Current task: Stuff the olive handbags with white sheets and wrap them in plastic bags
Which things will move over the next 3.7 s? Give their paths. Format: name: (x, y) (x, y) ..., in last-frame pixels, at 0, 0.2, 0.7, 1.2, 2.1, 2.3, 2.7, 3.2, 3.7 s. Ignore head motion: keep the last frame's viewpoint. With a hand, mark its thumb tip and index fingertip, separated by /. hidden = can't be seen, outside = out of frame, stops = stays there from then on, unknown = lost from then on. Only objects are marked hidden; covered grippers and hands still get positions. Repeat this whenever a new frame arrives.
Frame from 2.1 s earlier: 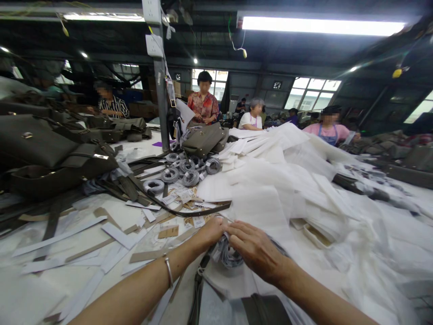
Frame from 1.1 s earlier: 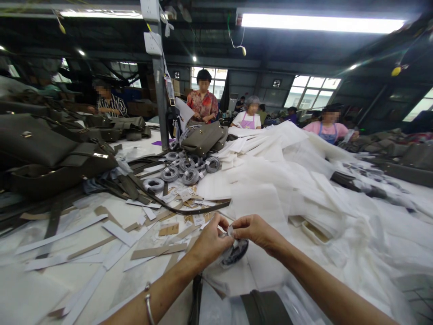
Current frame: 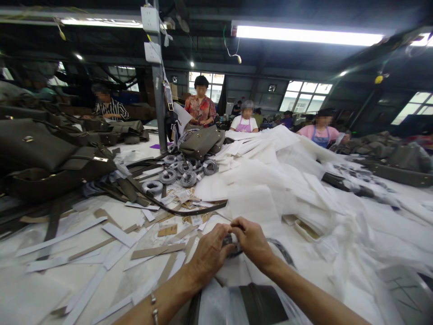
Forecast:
coiled strap in clear wrap: (233, 244) (234, 250) (232, 256) (225, 262) (231, 249) (232, 249) (229, 246) (235, 252) (232, 249)
piece of clear tape: hidden hidden hidden hidden hidden hidden outside (254, 251) (232, 239)
left hand: (229, 246)/(233, 235) (231, 242)/(235, 238) (231, 242)/(231, 238) (228, 239)/(229, 237) (231, 235)/(226, 229) (231, 235)/(226, 230) (231, 237)/(226, 230) (228, 245)/(232, 247) (225, 243)/(229, 247)
right hand: (234, 228)/(230, 232) (230, 228)/(233, 233) (231, 230)/(232, 231) (233, 254)/(225, 237) outside outside outside (255, 260)/(261, 249) (231, 239)/(242, 249)

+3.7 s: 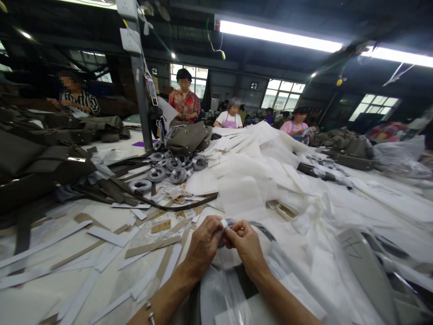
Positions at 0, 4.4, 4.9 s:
olive handbag with gold clasp: (187, 138) (190, 136) (173, 119)
left hand: (219, 230)/(223, 232) (193, 148)/(186, 140) (165, 127)/(163, 129)
right hand: (224, 225)/(233, 233) (206, 209)/(202, 204) (221, 231)/(219, 217)

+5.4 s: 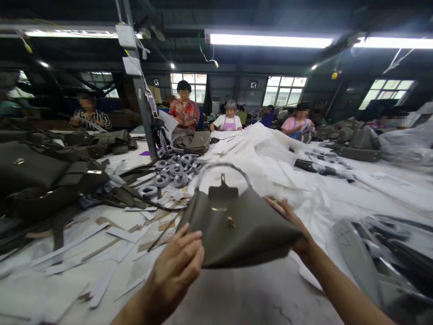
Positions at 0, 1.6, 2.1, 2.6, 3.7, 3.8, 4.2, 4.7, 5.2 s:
olive handbag with gold clasp: (233, 226) (239, 265) hidden hidden (236, 269) (237, 266) (234, 262) (238, 264) (243, 270)
thin white tissue sheet: hidden hidden hidden (252, 184) (245, 257) (254, 249) (251, 236) (252, 237) (241, 260)
left hand: (193, 261)/(212, 257) (229, 299)/(246, 291) unknown
right hand: (279, 200)/(260, 202) (241, 274)/(241, 279) (255, 208)/(260, 211) (264, 184)/(268, 192) (257, 258)/(246, 248) (271, 246)/(256, 239) (268, 247)/(254, 241) (264, 254)/(249, 247) (233, 316)/(228, 273)

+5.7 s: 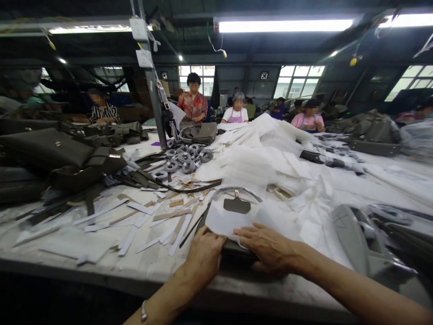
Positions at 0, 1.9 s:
left hand: (217, 252)/(227, 244) (237, 221)/(240, 223)
right hand: (256, 269)/(233, 243) (241, 222)/(232, 221)

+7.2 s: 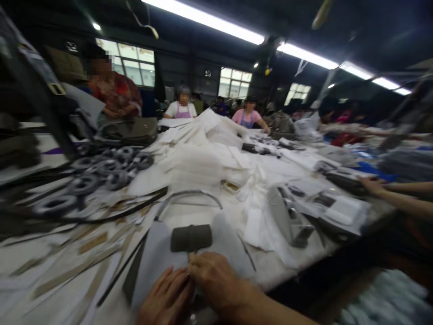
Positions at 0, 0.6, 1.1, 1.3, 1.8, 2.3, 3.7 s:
olive handbag with gold clasp: (189, 266) (189, 257) (189, 257) (188, 258) (187, 257) (185, 260) (180, 245)
thin white tissue sheet: (189, 266) (186, 263) (184, 261) (183, 260) (180, 262) (178, 268) (185, 264)
right hand: (187, 283)/(184, 284) (195, 258)/(188, 262) (194, 263)/(188, 260) (195, 260)/(189, 263) (193, 261)/(186, 262) (196, 261)/(188, 265) unknown

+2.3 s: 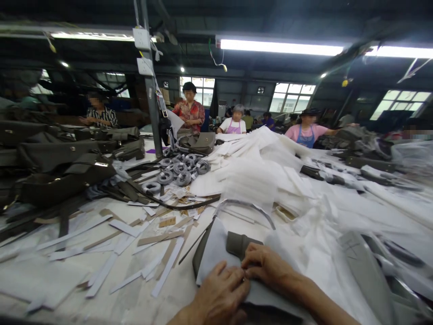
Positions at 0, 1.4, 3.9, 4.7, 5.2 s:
olive handbag with gold clasp: (240, 266) (233, 250) stops
white foam sheet: hidden hidden (253, 256) (247, 267) (246, 269)

